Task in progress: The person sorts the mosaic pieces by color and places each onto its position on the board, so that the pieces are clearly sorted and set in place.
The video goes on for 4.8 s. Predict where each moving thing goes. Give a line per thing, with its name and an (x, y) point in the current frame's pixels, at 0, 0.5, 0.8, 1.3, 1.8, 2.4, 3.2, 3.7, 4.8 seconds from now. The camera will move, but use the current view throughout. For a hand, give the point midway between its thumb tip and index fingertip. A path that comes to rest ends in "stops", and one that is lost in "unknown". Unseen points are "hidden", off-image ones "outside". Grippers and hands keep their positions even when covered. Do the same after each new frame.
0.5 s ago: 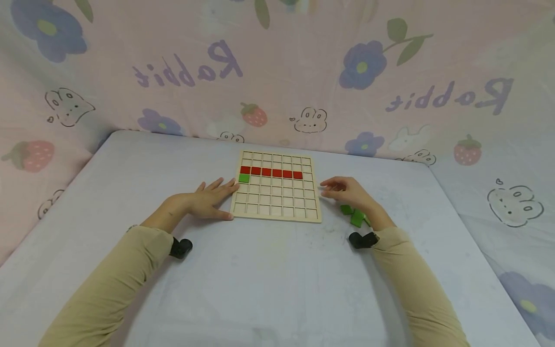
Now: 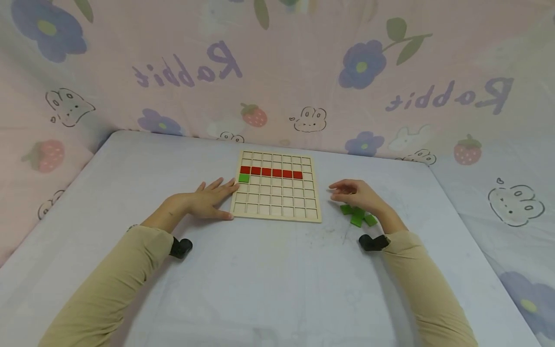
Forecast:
green square mosaic tile: (346, 209) (346, 209) (346, 209) (346, 209) (345, 208) (344, 205) (340, 200) (335, 196) (314, 188)
right hand: (334, 193) (341, 198) (345, 200) (347, 209) (347, 210) (346, 206) (342, 201) (335, 197) (315, 188)

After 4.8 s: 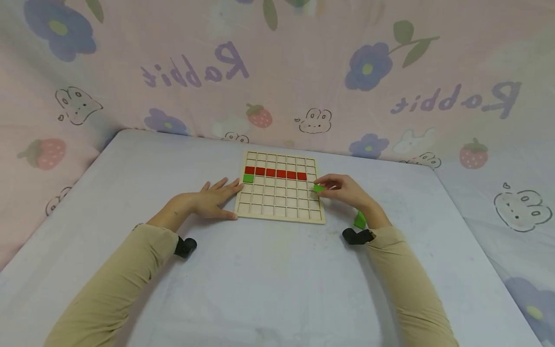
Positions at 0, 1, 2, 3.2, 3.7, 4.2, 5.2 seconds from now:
green square mosaic tile: (318, 189) (300, 182) (282, 179) (266, 180) (261, 180) stops
right hand: (319, 189) (301, 183) (282, 180) (265, 180) (263, 180) (263, 179) (266, 177)

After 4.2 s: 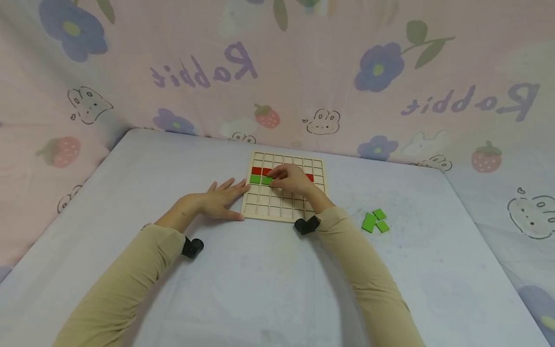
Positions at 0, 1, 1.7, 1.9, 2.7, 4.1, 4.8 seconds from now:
right hand: (270, 180) (273, 178) (284, 178) (287, 178) (302, 180) (326, 188) (339, 192)

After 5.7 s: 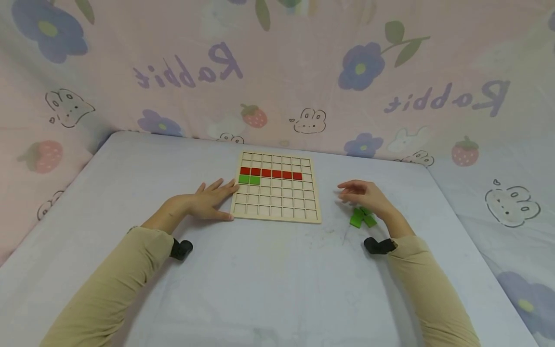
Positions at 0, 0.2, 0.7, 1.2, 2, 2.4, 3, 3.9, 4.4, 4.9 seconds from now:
green square mosaic tile: (366, 210) (366, 210) (366, 210) (366, 210) (365, 209) (363, 206) (362, 204) (357, 200) (351, 197) (344, 193)
right hand: (344, 192) (347, 193) (356, 196) (364, 198) (367, 208) (365, 206) (364, 205) (359, 201) (353, 197) (345, 194)

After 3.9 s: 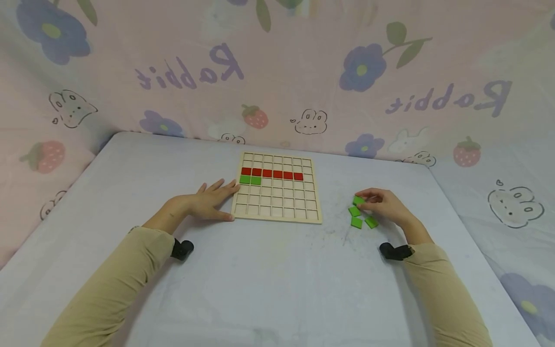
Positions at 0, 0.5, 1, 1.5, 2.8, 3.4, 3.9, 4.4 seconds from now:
green square mosaic tile: (358, 200) (352, 198) (345, 194) (336, 192) (309, 185) (297, 182) (286, 179) (277, 179)
right hand: (361, 201) (354, 198) (347, 194) (338, 192) (311, 185) (298, 182) (287, 180) (278, 180)

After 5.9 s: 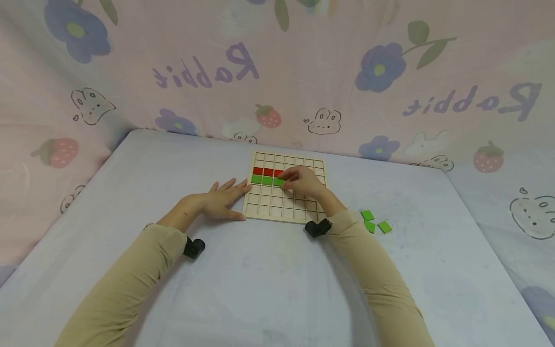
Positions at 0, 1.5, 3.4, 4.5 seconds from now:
right hand: (282, 183) (305, 182) (346, 194) (362, 202)

